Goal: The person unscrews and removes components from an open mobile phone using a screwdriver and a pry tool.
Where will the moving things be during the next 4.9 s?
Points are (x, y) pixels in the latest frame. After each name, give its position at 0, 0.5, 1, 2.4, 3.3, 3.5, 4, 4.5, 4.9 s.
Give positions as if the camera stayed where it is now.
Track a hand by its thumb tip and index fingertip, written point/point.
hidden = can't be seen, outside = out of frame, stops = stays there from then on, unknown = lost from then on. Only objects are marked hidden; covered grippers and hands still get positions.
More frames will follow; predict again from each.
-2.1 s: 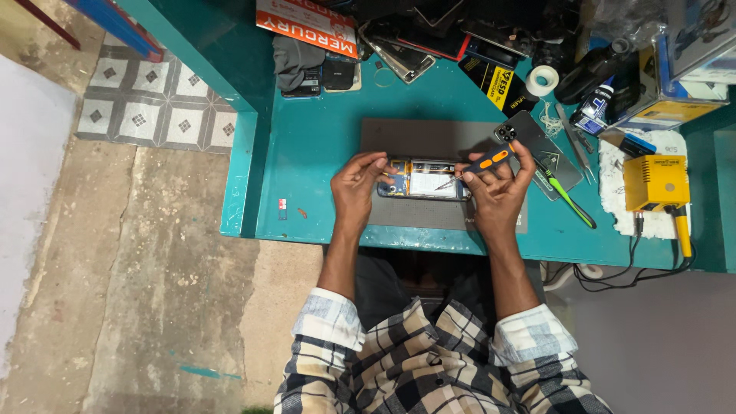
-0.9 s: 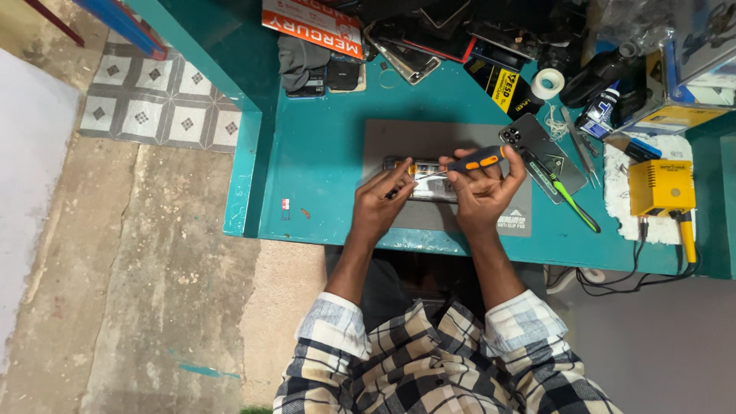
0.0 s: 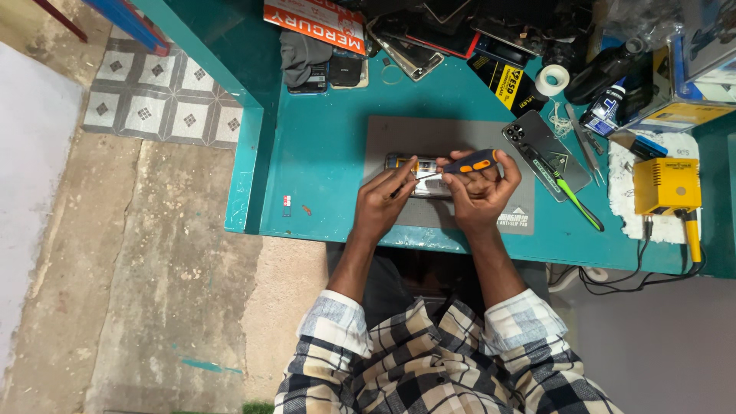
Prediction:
dark blue and orange screwdriver: (466, 166) (459, 162) (449, 150) (447, 138) (446, 138) (446, 138) (444, 139) (442, 139) (419, 131)
left hand: (418, 183)/(416, 155) (415, 183)/(411, 159) (410, 177)/(403, 151) (395, 177)/(403, 141) (396, 177)/(405, 145) (395, 177)/(405, 145) (396, 176)/(405, 146) (393, 176)/(402, 147) (380, 176)/(387, 147)
right hand: (446, 176)/(494, 151) (444, 175)/(487, 144) (437, 163)/(478, 127) (434, 151)/(468, 121) (433, 150)/(465, 121) (433, 150)/(463, 121) (432, 150)/(462, 123) (431, 152)/(458, 123) (408, 149)/(427, 110)

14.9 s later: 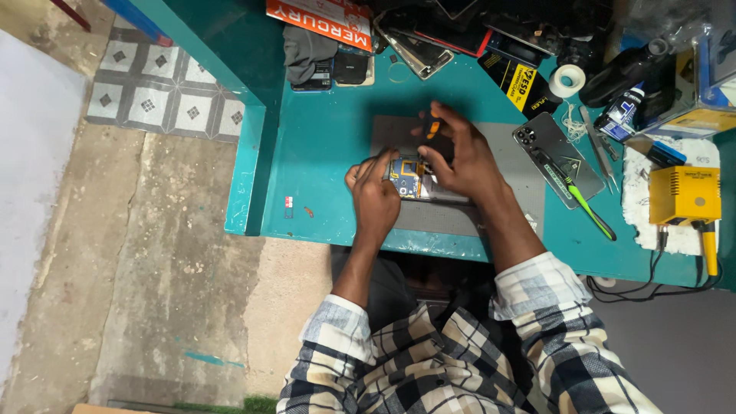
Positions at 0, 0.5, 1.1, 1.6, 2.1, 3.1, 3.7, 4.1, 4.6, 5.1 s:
dark blue and orange screwdriver: (432, 130) (424, 129) (423, 131) (472, 104) (475, 103) (472, 105) (473, 106) (470, 109) (466, 129) (453, 141)
small black pry tool: hidden hidden hidden (367, 157) hidden hidden hidden (367, 151) (374, 180) (372, 181)
left hand: (382, 182)/(393, 150) (382, 182)/(392, 150) (382, 182)/(394, 153) (372, 141)/(380, 126) (381, 128)/(385, 125) (376, 131)/(375, 129) (383, 135)/(381, 134) (391, 144)/(390, 140) (399, 162)/(405, 160) (392, 164)/(399, 161)
right hand: (421, 152)/(438, 108) (412, 149)/(435, 108) (408, 150)/(434, 112) (444, 124)/(497, 81) (446, 122)/(502, 80) (442, 124)/(499, 81) (444, 125)/(498, 82) (441, 127)/(496, 83) (437, 145)/(498, 103) (427, 159)/(480, 120)

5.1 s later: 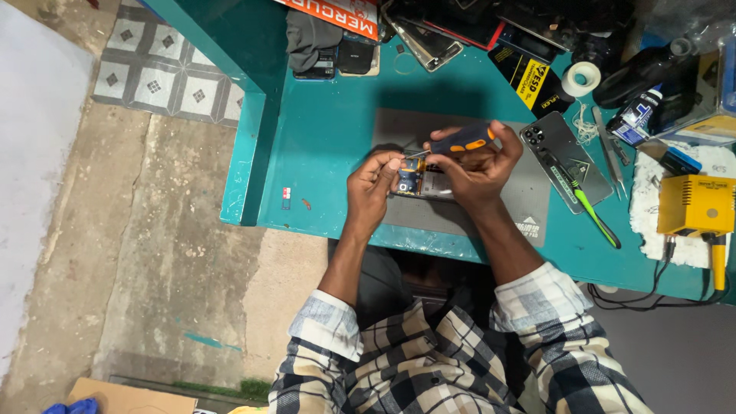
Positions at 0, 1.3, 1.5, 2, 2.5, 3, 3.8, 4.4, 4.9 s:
dark blue and orange screwdriver: (460, 143) (449, 140) (446, 137) (433, 130) (421, 133) (417, 135) (411, 137) (415, 130) (407, 126)
left hand: (396, 162)/(404, 158) (405, 167)/(410, 160) (386, 177)/(411, 156) (384, 179)/(406, 151) (382, 180)/(401, 152) (382, 178)/(400, 155) (377, 176)/(393, 153) (370, 182)/(384, 155) (371, 180)/(386, 154)
right hand: (432, 159)/(489, 122) (424, 157)/(472, 121) (425, 152)/(467, 119) (416, 146)/(451, 111) (408, 149)/(438, 114) (405, 151)/(434, 117) (402, 152)/(424, 118) (404, 154)/(417, 107) (405, 151)/(414, 110)

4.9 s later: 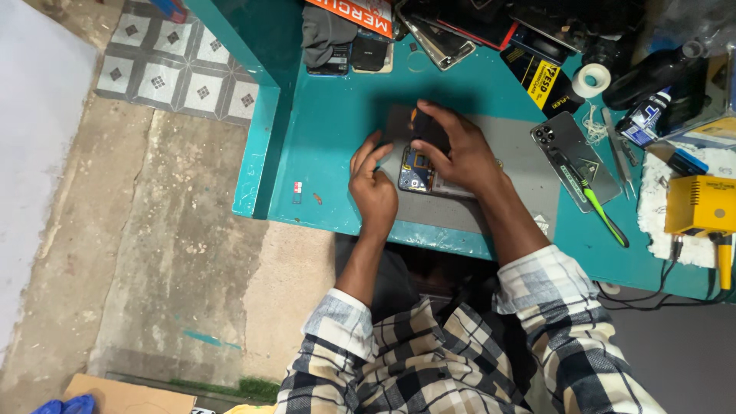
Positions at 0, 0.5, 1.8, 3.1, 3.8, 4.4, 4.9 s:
small black pry tool: (378, 161) (383, 145) stops

